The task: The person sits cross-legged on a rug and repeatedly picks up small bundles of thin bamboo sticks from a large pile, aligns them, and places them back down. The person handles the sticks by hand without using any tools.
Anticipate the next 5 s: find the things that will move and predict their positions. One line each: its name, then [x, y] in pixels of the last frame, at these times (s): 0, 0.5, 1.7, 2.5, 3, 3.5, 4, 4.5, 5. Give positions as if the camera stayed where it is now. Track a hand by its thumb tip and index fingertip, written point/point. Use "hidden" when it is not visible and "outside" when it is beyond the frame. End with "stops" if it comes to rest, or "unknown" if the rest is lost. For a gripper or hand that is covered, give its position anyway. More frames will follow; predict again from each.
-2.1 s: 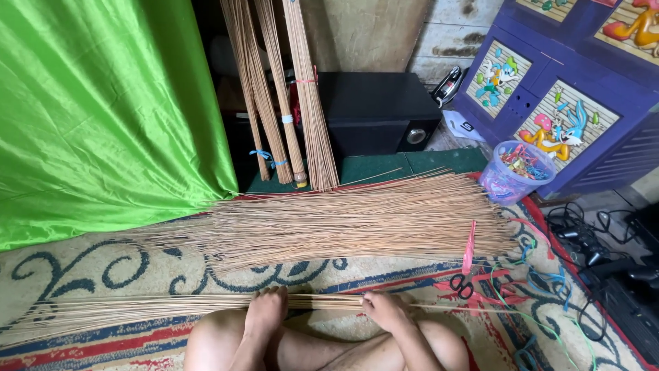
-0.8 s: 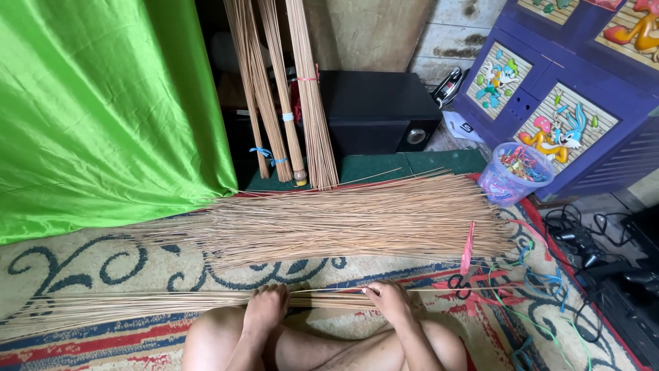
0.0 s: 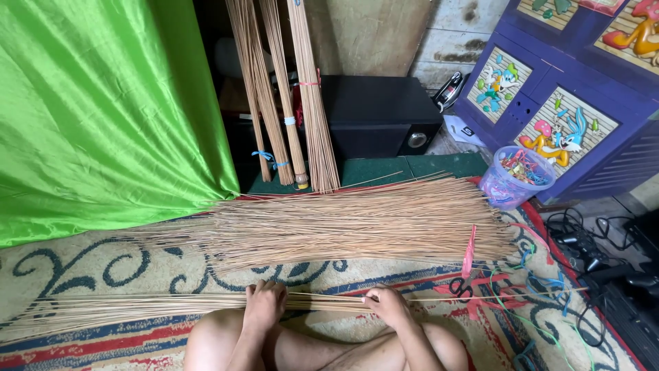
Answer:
single thin bamboo stick: [335, 297] [314, 295] [301, 289] [291, 284] [291, 287] [287, 276] [285, 281] [280, 280] [292, 290]
left hand: [285, 291]/[281, 295] [291, 295]/[283, 294] [289, 291]/[282, 290] [277, 285]/[270, 284] [277, 289]/[270, 282] [287, 292]/[281, 269] [281, 284]/[268, 286] [275, 282]/[265, 287] [278, 291]/[278, 295]
right hand: [364, 300]/[364, 303] [362, 297]/[366, 304] [367, 295]/[365, 296] [361, 296]/[367, 301] [362, 294]/[368, 298] [357, 294]/[357, 292] [374, 277]/[383, 282] [366, 283]/[367, 284] [375, 289]/[370, 297]

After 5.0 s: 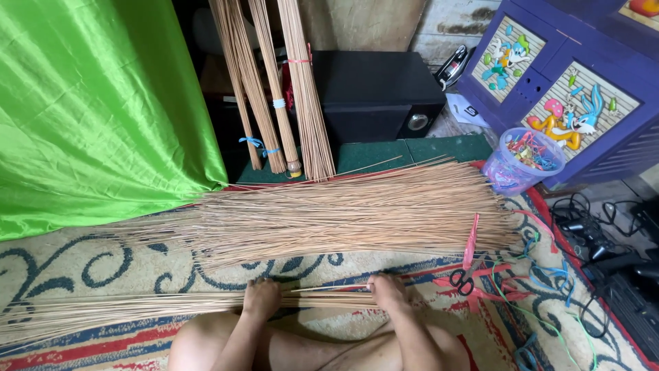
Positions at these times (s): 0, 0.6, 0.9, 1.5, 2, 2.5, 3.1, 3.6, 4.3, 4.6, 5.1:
small bundle of thin bamboo sticks: [216, 302] [222, 309] [220, 311] [221, 309] [219, 309] [208, 307] [205, 307] [206, 316] [205, 300] [204, 298] [204, 295]
left hand: [272, 292]/[272, 295] [288, 304]/[289, 299] [291, 302]/[288, 305] [301, 304]/[289, 303] [295, 303]/[289, 301] [274, 301]/[273, 299] [269, 303]/[268, 300] [273, 315]/[272, 315] [258, 298]/[261, 296] [260, 299]/[262, 297] [259, 289]/[259, 287]
right hand: [374, 290]/[369, 298] [377, 311]/[367, 294] [375, 310]/[364, 294] [375, 309]/[370, 306] [356, 306]/[360, 300] [390, 272]/[400, 253] [367, 296]/[360, 294] [351, 301]/[370, 319] [385, 270]/[376, 276] [359, 291]/[364, 294] [366, 272]/[373, 293]

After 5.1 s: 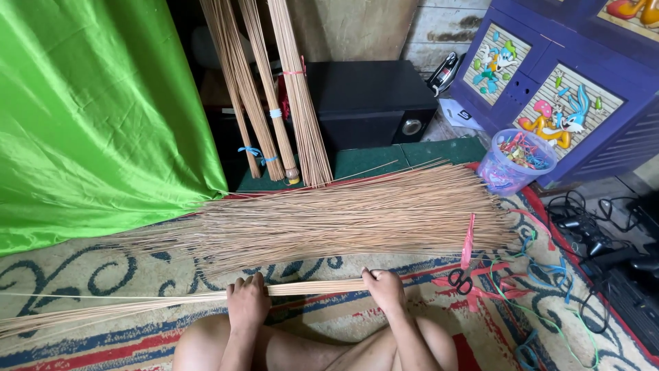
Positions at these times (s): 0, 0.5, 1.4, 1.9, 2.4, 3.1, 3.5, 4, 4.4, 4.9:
small bundle of thin bamboo sticks: [206, 297] [205, 296] [208, 300] [204, 297] [206, 300] [209, 299] [210, 301] [222, 300] [232, 294] [230, 294]
left hand: [260, 290]/[260, 288] [250, 295]/[253, 294] [253, 297]/[256, 295] [246, 296]/[249, 293] [250, 296]/[254, 301] [256, 298]/[259, 296] [257, 295]/[260, 304] [264, 297]/[262, 300] [283, 292]/[279, 296] [293, 292]/[285, 290]
right hand: [363, 270]/[371, 290] [377, 271]/[388, 291] [368, 280]/[380, 276] [358, 297]/[363, 293] [361, 294]/[372, 285] [350, 303]/[366, 301] [363, 292]/[372, 274] [388, 274]/[388, 282] [360, 294]/[368, 286] [366, 298]/[366, 288]

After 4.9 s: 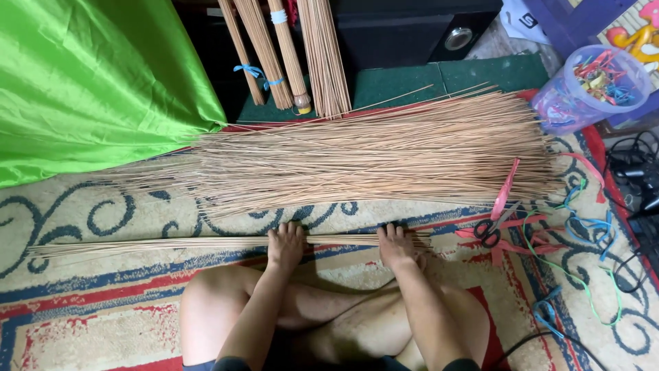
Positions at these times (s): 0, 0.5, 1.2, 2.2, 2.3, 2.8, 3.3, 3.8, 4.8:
single thin bamboo stick: hidden hidden [282, 230] [293, 237] [295, 240] [293, 238] [297, 241] [287, 247] [305, 248]
left hand: [302, 240]/[294, 236] [283, 209]/[281, 202] [265, 241]/[270, 237] [279, 242]/[274, 245] [287, 246]/[281, 245] [285, 241]/[279, 244] [288, 246]/[288, 246] [304, 252]/[301, 254] [302, 245]/[294, 246]
right hand: [380, 249]/[382, 238] [376, 251]/[380, 234] [379, 225]/[389, 201] [390, 250]/[391, 249] [387, 252]/[386, 251] [383, 249]/[389, 247] [382, 253]/[381, 253] [362, 268]/[370, 279] [367, 259]/[367, 261]

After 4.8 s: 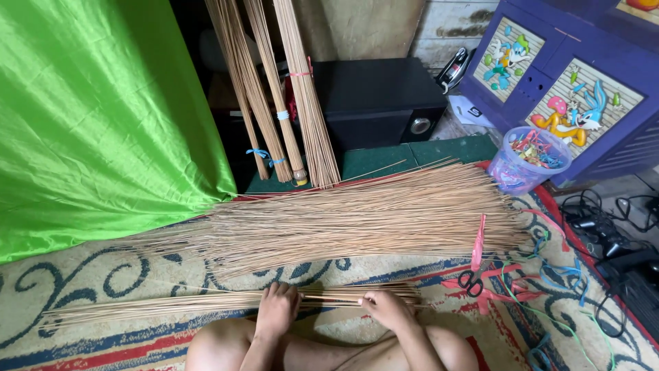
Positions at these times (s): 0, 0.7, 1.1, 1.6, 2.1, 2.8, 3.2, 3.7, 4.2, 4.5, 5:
single thin bamboo stick: [304, 297] [329, 294] [332, 285] [338, 295] [317, 280] [299, 281] [299, 289] [300, 290] [301, 292] [303, 290] [306, 284]
left hand: [301, 295]/[293, 296] [294, 299]/[295, 297] [290, 286]/[284, 289] [298, 294]/[293, 294] [281, 284]/[276, 289] [283, 284]/[277, 289] [293, 290]/[286, 292] [294, 289]/[289, 291] [294, 292]/[289, 291] [290, 291]/[287, 291] [287, 288]/[284, 290]
right hand: [360, 303]/[360, 306] [368, 297]/[371, 307] [378, 285]/[378, 290] [365, 299]/[364, 301] [374, 290]/[377, 298] [373, 285]/[378, 295] [365, 293]/[372, 302] [363, 297]/[364, 293] [361, 299]/[366, 306] [363, 296]/[365, 300] [376, 286]/[375, 290]

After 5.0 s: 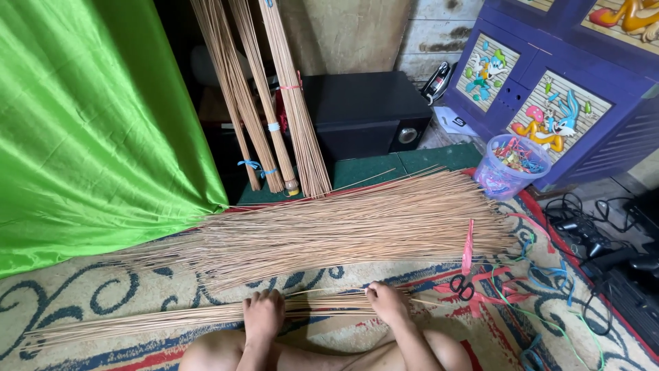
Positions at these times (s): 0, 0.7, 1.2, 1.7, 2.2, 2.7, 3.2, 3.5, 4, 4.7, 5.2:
single thin bamboo stick: [299, 293] [315, 288] [324, 296] [320, 291] [311, 299] [293, 292] hidden hidden hidden hidden hidden
left hand: [279, 297]/[276, 301] [270, 296]/[269, 300] [287, 301]/[282, 300] [274, 292]/[268, 297] [293, 304]/[287, 302] [271, 296]/[266, 301] [275, 304]/[280, 300] [293, 321]/[290, 296] [290, 312]/[288, 312] [293, 312]/[289, 312] [297, 314]/[291, 309]
right hand: [368, 292]/[367, 296] [369, 290]/[368, 293] [357, 300]/[356, 300] [362, 294]/[362, 293] [355, 300]/[354, 301] [373, 300]/[360, 296] [376, 303]/[361, 291] [366, 319]/[357, 287] [375, 311]/[364, 298] [376, 311]/[370, 304] [374, 312]/[370, 301]

